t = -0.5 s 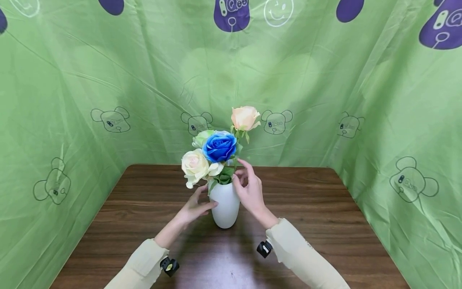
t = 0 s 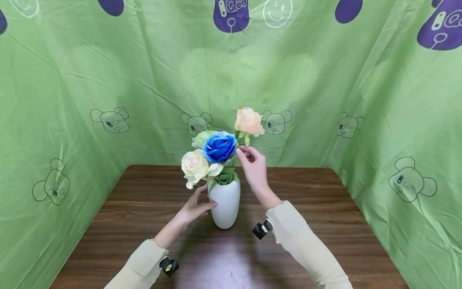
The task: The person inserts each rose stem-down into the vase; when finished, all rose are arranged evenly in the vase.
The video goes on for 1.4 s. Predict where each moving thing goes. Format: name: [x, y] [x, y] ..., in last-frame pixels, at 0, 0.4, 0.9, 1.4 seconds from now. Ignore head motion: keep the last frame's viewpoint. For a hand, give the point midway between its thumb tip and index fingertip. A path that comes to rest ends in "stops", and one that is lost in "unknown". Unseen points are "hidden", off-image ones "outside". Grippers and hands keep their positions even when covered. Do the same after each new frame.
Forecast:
peach rose: [248, 123] [239, 128] [245, 152] hidden
right hand: [236, 149] [232, 157] [233, 179] unknown

